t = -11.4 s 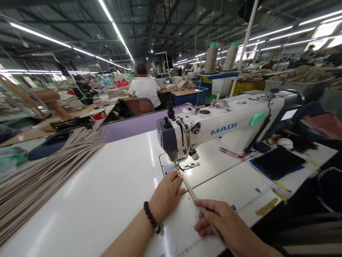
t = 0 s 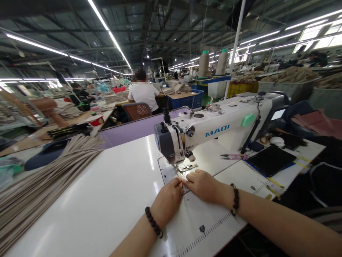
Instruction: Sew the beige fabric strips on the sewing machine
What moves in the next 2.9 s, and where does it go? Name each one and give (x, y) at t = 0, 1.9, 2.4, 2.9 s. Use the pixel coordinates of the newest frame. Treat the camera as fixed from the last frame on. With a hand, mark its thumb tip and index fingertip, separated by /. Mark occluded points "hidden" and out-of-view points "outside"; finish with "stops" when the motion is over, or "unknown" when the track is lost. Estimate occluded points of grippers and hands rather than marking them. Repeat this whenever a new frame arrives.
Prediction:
beige fabric strip: (180, 178) (175, 170) (168, 167) (168, 171)
left hand: (181, 188)/(185, 191) (165, 160)/(169, 161) (166, 162)/(168, 162) (164, 170)/(163, 177)
right hand: (189, 185)/(184, 183) (185, 180)/(181, 178) stops

